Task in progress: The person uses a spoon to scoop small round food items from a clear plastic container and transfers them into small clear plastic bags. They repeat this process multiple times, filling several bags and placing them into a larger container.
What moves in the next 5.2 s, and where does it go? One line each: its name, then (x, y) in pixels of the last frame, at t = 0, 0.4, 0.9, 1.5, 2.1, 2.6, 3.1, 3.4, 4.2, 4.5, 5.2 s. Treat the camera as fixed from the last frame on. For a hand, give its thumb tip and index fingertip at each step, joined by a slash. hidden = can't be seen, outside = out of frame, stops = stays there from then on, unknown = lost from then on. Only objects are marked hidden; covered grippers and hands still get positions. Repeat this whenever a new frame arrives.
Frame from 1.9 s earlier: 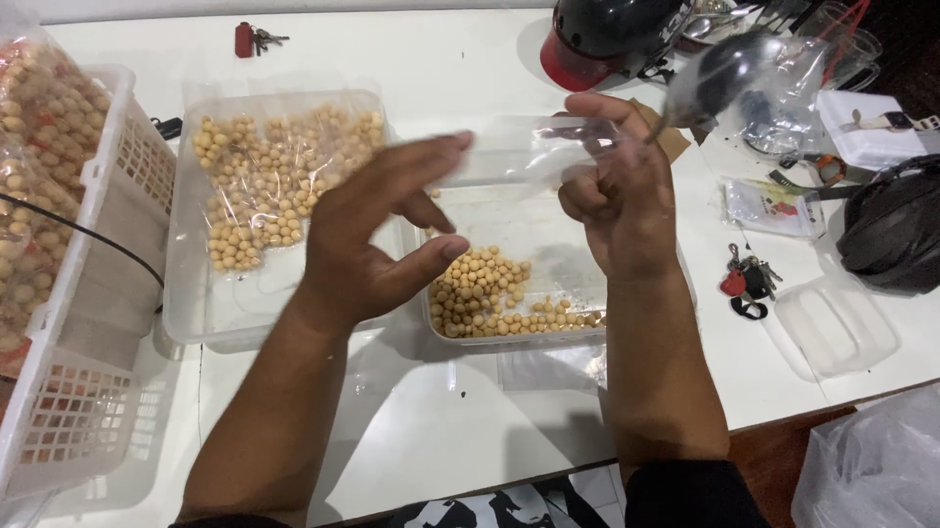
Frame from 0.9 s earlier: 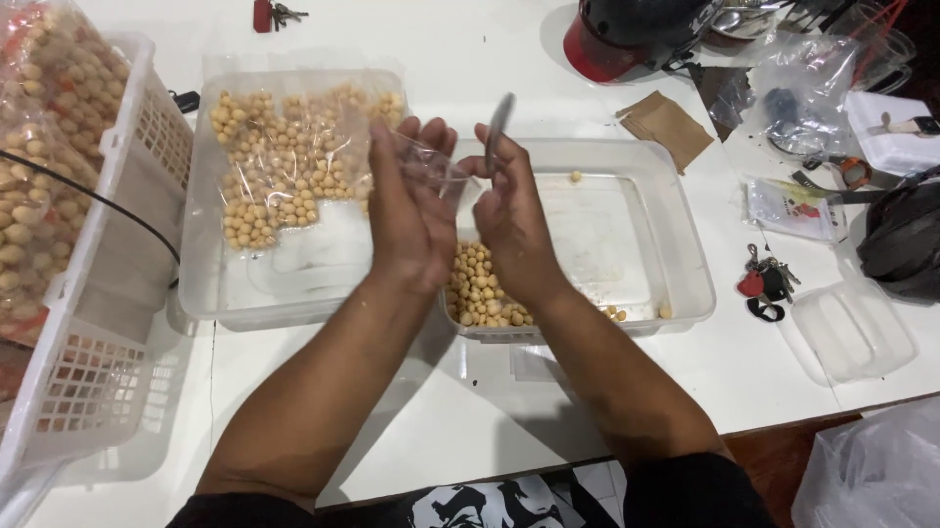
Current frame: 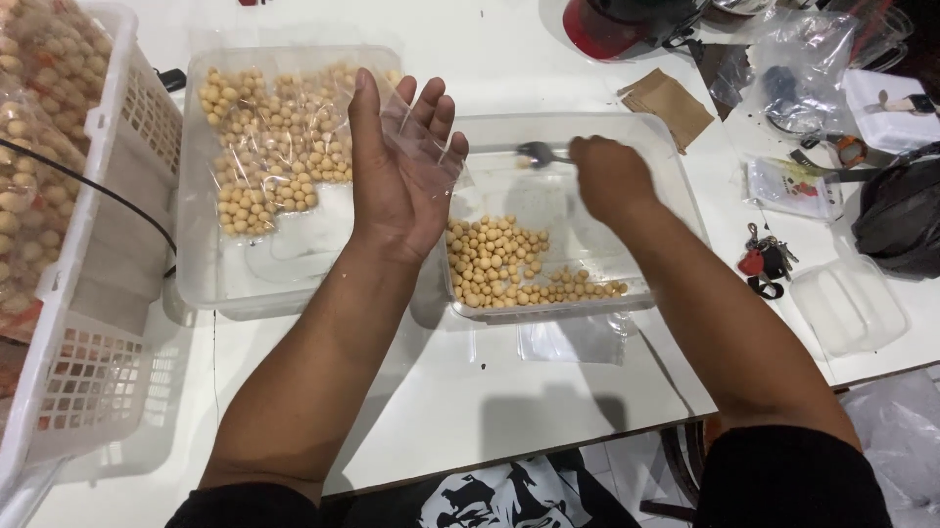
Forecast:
metal spoon: (549, 155) (485, 159) (484, 211) (539, 196) (588, 152) (555, 166) (532, 177) (511, 172) (601, 211) (571, 236) (554, 218)
small clear plastic bag: (423, 150) (423, 142) (434, 146) (469, 168) (501, 217) (510, 228) (500, 220) (513, 211) (470, 132) (474, 131) (476, 136)
left hand: (358, 82)/(412, 77) (369, 79)/(414, 75) (395, 86)/(427, 79) (487, 130)/(498, 121) (541, 212)/(543, 197) (554, 225)/(554, 214) (530, 194)/(542, 179) (531, 200)/(546, 191) (487, 145)/(496, 135) (488, 149)/(497, 139) (490, 177)/(492, 155)
right hand: (600, 170)/(581, 166) (517, 164)/(509, 168) (519, 201)/(503, 209) (576, 186)/(565, 190) (643, 134)/(624, 147) (599, 145)/(581, 149) (556, 191)/(537, 161) (541, 177)/(534, 169) (658, 206)/(650, 214) (622, 230)/(613, 239) (602, 212)/(594, 219)

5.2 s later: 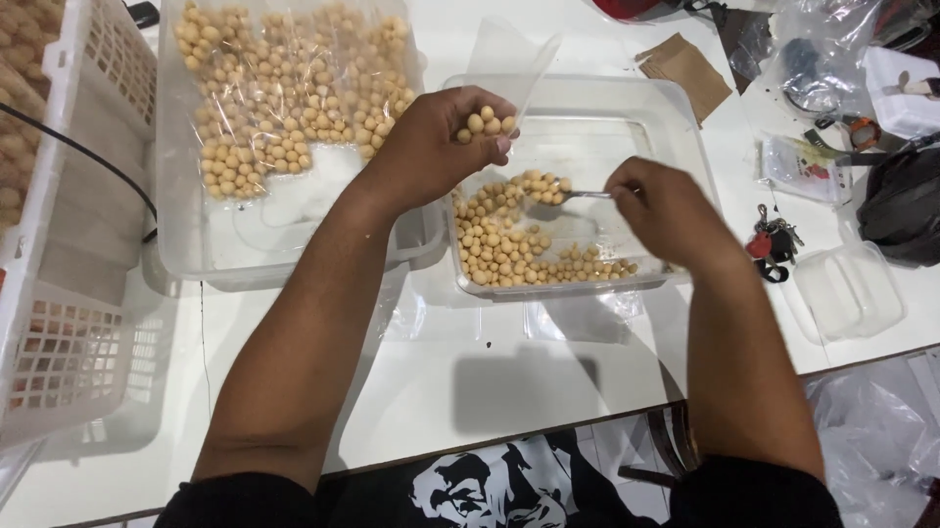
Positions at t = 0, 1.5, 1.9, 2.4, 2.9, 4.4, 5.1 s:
metal spoon: (567, 194) (581, 110) (622, 67) (634, 37) (638, 32) (634, 62) (574, 165)
small clear plastic bag: (496, 100) (527, 160) (545, 134) (510, 93) (498, 121) (494, 91) (485, 84)
left hand: (510, 147)/(512, 121) (533, 192)/(526, 185) (542, 176)/(551, 157) (519, 124)/(525, 118) (517, 130)/(515, 129) (517, 128)/(510, 86) (506, 127)/(505, 80)
right hand: (619, 190)/(609, 196) (649, 81)/(642, 85) (722, 67)/(700, 66) (703, 73)/(690, 62) (707, 66)/(694, 56) (706, 86)/(690, 77) (633, 179)/(616, 174)

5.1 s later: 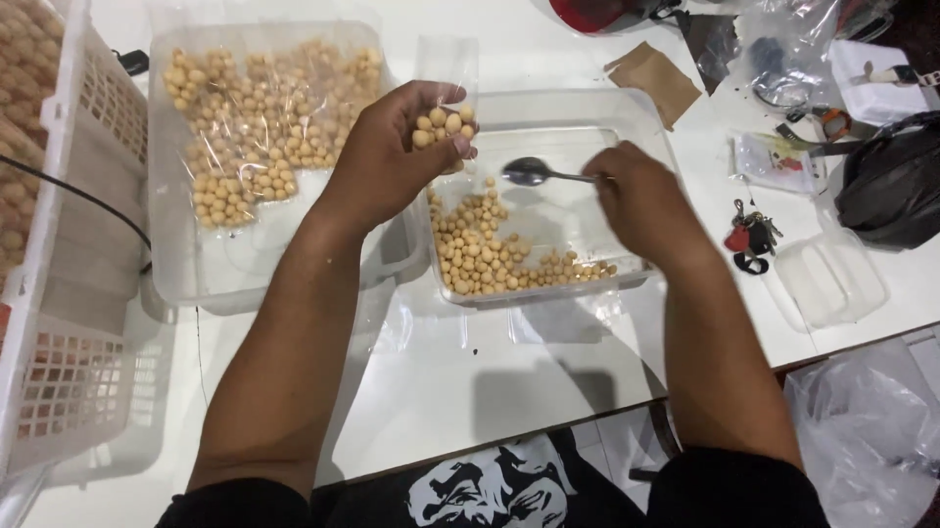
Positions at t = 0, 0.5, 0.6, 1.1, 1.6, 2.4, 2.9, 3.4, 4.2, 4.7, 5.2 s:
metal spoon: (545, 173) (566, 236) (574, 176) (528, 50) (572, 64) (596, 263) (569, 232) (601, 116) (544, 87) (607, 176) (541, 234)
small clear plastic bag: (445, 106) (460, 110) (458, 112) (483, 144) (490, 147) (465, 131) (468, 137) (485, 170) (494, 162) (473, 146) (482, 151)
left hand: (467, 143)/(464, 101) (478, 159)/(476, 94) (477, 160)/(475, 96) (492, 172)/(502, 136) (501, 190)/(500, 158) (477, 166)/(479, 149) (478, 176)/(479, 156) (483, 203)/(490, 192) (494, 207)/(507, 185) (481, 184)/(489, 152) (486, 191)/(491, 160)
right hand: (602, 183)/(586, 179) (628, 231)/(612, 229) (638, 198)/(617, 185) (516, 112)/(525, 125) (574, 119)/(576, 84) (617, 250)/(616, 261) (617, 223)/(611, 240) (669, 106)/(667, 122) (615, 85)/(612, 93) (656, 173)/(648, 166) (586, 236)/(577, 232)

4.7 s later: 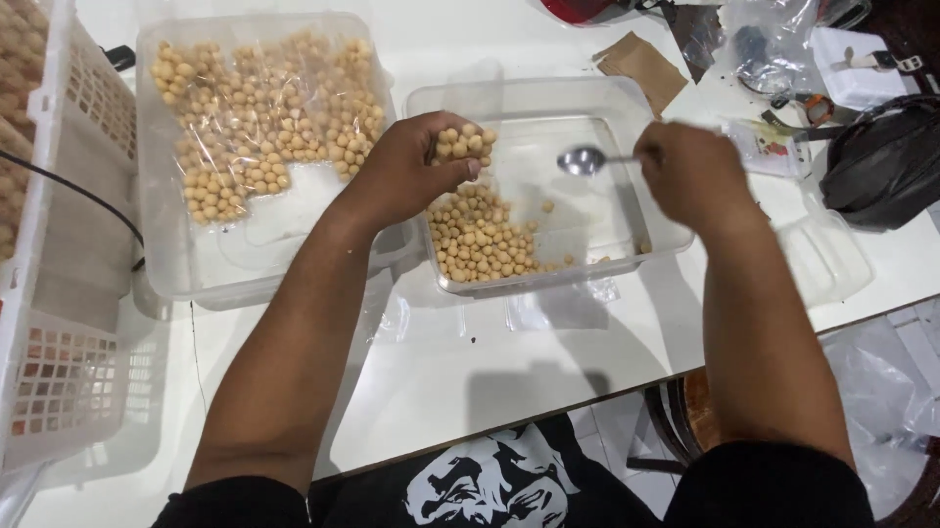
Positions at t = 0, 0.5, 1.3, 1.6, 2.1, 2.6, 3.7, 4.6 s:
metal spoon: (599, 160) (535, 219) (555, 86) (551, 81) (602, 87) (549, 113) (551, 62) (553, 66)
small clear plastic bag: (467, 129) (477, 135) (497, 152) (499, 149) (491, 136) (479, 131) (312, 125) (312, 145)
left hand: (477, 166)/(483, 134) (481, 174)/(485, 143) (491, 190)/(506, 171) (500, 190)/(511, 174) (504, 180)/(507, 158) (494, 159)/(496, 143) (300, 135)/(291, 141) (280, 132)/(282, 140)
right hand: (646, 156)/(638, 149) (580, 219)/(571, 217) (624, 88)/(618, 99) (616, 90)/(607, 98) (570, 146)/(571, 117) (507, 116)/(515, 117) (560, 83)/(570, 76) (566, 88)/(577, 78)

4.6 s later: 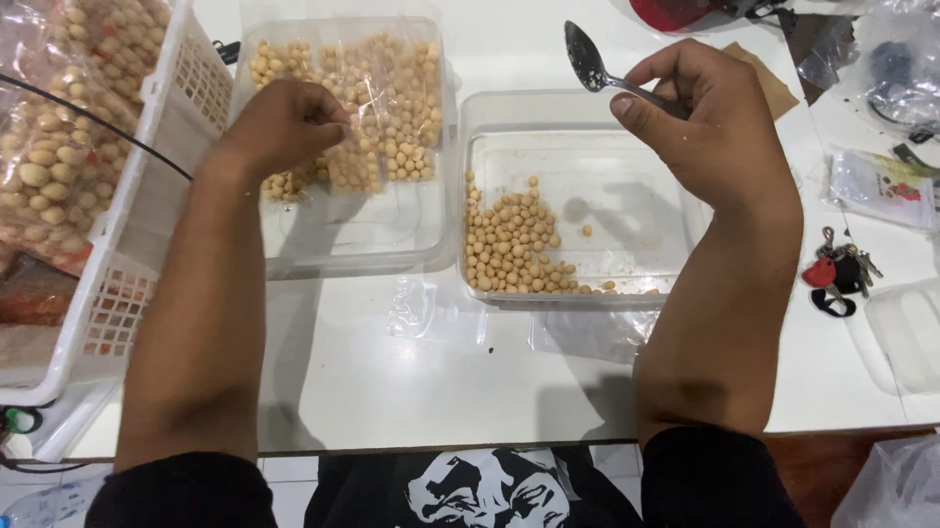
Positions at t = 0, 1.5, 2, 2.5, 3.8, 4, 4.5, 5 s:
metal spoon: (604, 76) (624, 72) (628, 92) (709, 53) (520, 127) (509, 132) (532, 118) (495, 170)
small clear plastic bag: (357, 141) (395, 151) stops
small clear plastic bag: (436, 312) (436, 312) (425, 321) (476, 208) (497, 129) (501, 138) (528, 139) (484, 135)
left hand: (342, 127)/(343, 134) (412, 302)/(410, 269) (413, 336)/(415, 334) (469, 184)/(471, 210) (497, 118)/(506, 122) (507, 137)/(507, 140) (521, 124)/(522, 153) (467, 94)/(497, 113)
right hand: (615, 101)/(629, 91) (663, 89)/(663, 100) (666, 102)/(664, 109) (625, 88)/(583, 98) (521, 134)/(528, 124) (522, 134)/(525, 127) (553, 111)/(559, 113) (499, 137)/(504, 136)

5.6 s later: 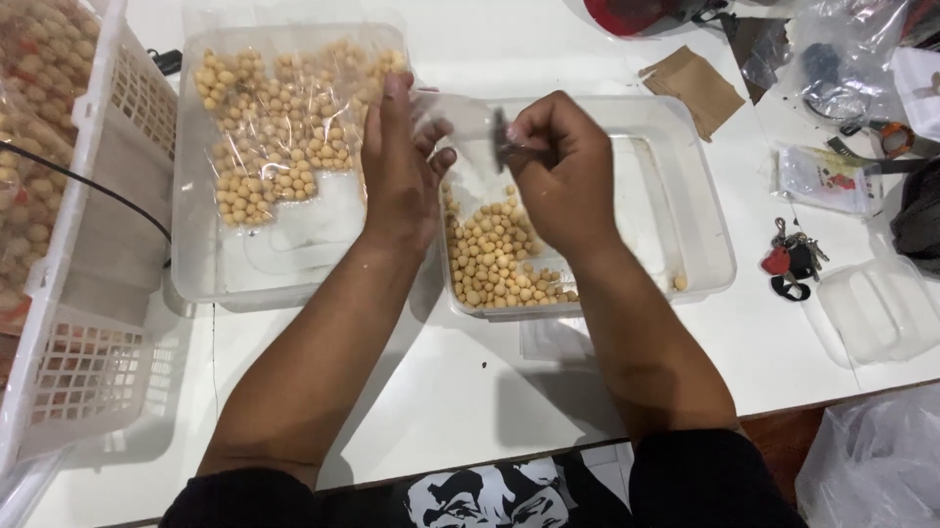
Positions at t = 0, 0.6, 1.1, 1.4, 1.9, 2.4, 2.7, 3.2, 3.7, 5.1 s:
metal spoon: (508, 147) (638, 141) (626, 127) (576, 144) (531, 120) (586, 94) (582, 94) (566, 103) (531, 168) (538, 198)
small clear plastic bag: (458, 129) (509, 105) (503, 103) (515, 140) (510, 155) (494, 152) (495, 155) (493, 164) (504, 189) (473, 128)
left hand: (393, 87)/(410, 75) (450, 103)/(477, 116) (465, 135)/(435, 67) (544, 225)/(516, 97) (508, 181)/(504, 126) (502, 184)/(494, 136) (510, 194)/(506, 148) (515, 200)/(515, 160) (524, 213)/(503, 195) (487, 150)/(465, 110)
right hand: (504, 134)/(518, 149) (571, 107)/(580, 133) (561, 110)/(583, 136) (524, 137)/(555, 163) (547, 154)/(553, 133) (649, 111)/(647, 112) (647, 101)/(648, 106) (639, 98)/(634, 113) (585, 157)/(584, 164) (592, 182)/(576, 192)

